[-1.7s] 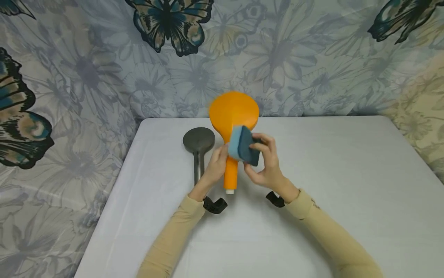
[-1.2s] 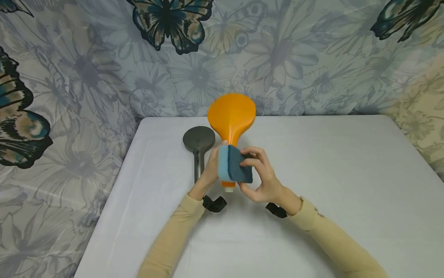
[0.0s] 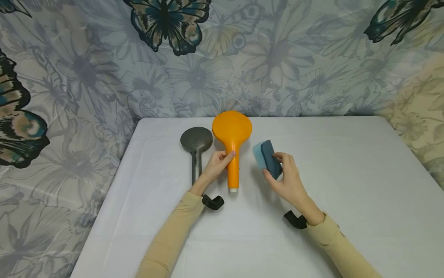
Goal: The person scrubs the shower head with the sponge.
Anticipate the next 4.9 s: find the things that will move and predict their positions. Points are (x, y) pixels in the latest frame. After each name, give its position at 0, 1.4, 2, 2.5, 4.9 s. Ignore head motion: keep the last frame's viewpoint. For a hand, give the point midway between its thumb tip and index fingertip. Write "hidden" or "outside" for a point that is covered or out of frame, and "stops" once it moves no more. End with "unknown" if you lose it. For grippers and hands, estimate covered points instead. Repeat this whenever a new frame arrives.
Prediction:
orange shower head: (232, 144) (237, 155) (231, 160) stops
gray metallic shower head: (196, 152) (196, 152) (196, 152) (196, 152) (243, 111)
blue sponge: (268, 159) (267, 166) (267, 168) (266, 168) (216, 121)
left hand: (240, 159) (240, 162) (203, 147) (204, 163) (235, 155)
right hand: (274, 165) (271, 171) (275, 167) (270, 174) (223, 128)

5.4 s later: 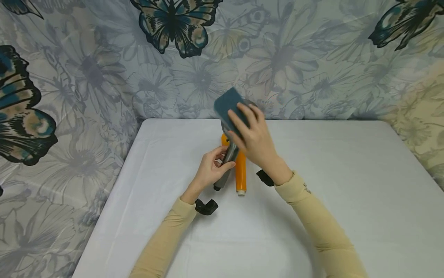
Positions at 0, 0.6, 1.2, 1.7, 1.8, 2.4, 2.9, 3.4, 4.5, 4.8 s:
gray metallic shower head: (232, 148) (232, 145) (234, 138) (232, 137) (232, 136) (230, 136) (230, 136) (231, 108) (226, 134) (225, 135)
blue sponge: (232, 110) (235, 108) (245, 105) (248, 105) (245, 106) (253, 103) (245, 107) (227, 131) (248, 112) (239, 117)
left hand: (240, 158) (240, 158) (239, 157) (237, 154) (236, 154) (234, 153) (234, 152) (233, 150) stops
right hand: (236, 120) (237, 120) (247, 115) (248, 118) (247, 120) (256, 114) (252, 117) (237, 137) (254, 122) (249, 129)

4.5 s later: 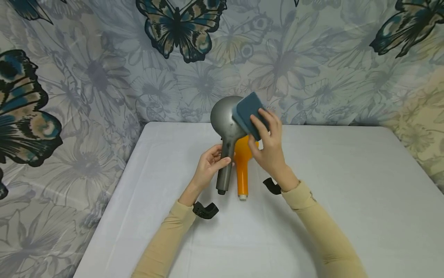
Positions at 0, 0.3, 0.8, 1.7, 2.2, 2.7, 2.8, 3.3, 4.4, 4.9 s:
gray metallic shower head: (229, 137) (228, 138) (228, 150) (230, 139) (229, 140) (237, 142) (235, 140) (236, 145) (229, 142) (230, 145)
blue sponge: (250, 116) (242, 121) (236, 129) (250, 118) (251, 121) (267, 102) (268, 105) (269, 106) (270, 114) (260, 116)
left hand: (236, 154) (236, 152) (236, 152) (237, 154) (237, 155) (242, 160) (241, 158) (240, 161) (228, 151) (226, 151)
right hand: (256, 126) (251, 132) (249, 138) (258, 129) (262, 131) (279, 106) (278, 110) (282, 109) (284, 115) (271, 120)

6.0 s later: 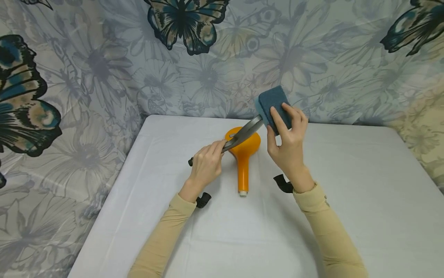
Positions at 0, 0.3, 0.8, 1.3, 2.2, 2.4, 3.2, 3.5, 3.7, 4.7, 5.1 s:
gray metallic shower head: (234, 141) (227, 147) (230, 144) (234, 141) (239, 136) (232, 131) (231, 148) (237, 140) (233, 147) (234, 141) (232, 139)
blue sponge: (273, 110) (244, 132) (247, 129) (274, 105) (280, 110) (272, 118) (237, 123) (256, 109) (238, 122) (248, 124) (252, 124)
left hand: (230, 146) (230, 146) (229, 148) (231, 147) (234, 146) (232, 144) (242, 151) (241, 151) (240, 154) (236, 151) (235, 150)
right hand: (275, 119) (250, 142) (250, 141) (271, 118) (289, 111) (281, 119) (247, 134) (258, 120) (248, 129) (261, 131) (263, 131)

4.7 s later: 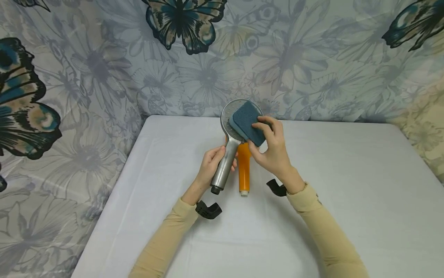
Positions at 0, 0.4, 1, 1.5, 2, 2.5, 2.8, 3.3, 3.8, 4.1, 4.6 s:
gray metallic shower head: (234, 141) (232, 138) (236, 141) (238, 141) (237, 141) (233, 140) (233, 139) (227, 132) (226, 119) (218, 129) (224, 119)
blue sponge: (248, 123) (252, 123) (258, 113) (254, 112) (249, 119) (248, 122) (252, 118) (223, 158) (223, 142) (220, 157) (222, 141)
left hand: (237, 151) (235, 150) (237, 152) (239, 154) (240, 153) (237, 151) (235, 148) (227, 147) (222, 145) stops
right hand: (261, 130) (263, 130) (265, 123) (259, 120) (258, 126) (258, 129) (257, 127) (232, 167) (232, 151) (229, 165) (229, 152)

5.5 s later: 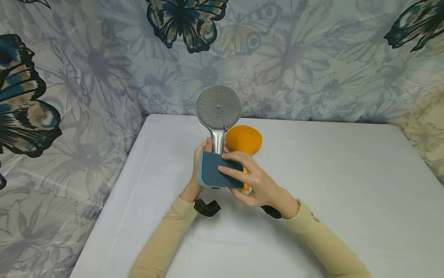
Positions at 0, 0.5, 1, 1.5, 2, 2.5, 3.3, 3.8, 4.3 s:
gray metallic shower head: (219, 129) (225, 122) (223, 132) (219, 131) (223, 132) (223, 133) (226, 134) (225, 116) (226, 121)
blue sponge: (220, 170) (230, 147) (227, 166) (233, 155) (239, 144) (227, 174) (223, 167) (229, 144) (227, 146)
left hand: (225, 143) (231, 148) (228, 146) (227, 146) (230, 143) (230, 146) (232, 148) (232, 153) (230, 148)
right hand: (231, 177) (238, 158) (239, 170) (244, 162) (247, 154) (239, 177) (234, 174) (235, 152) (232, 156)

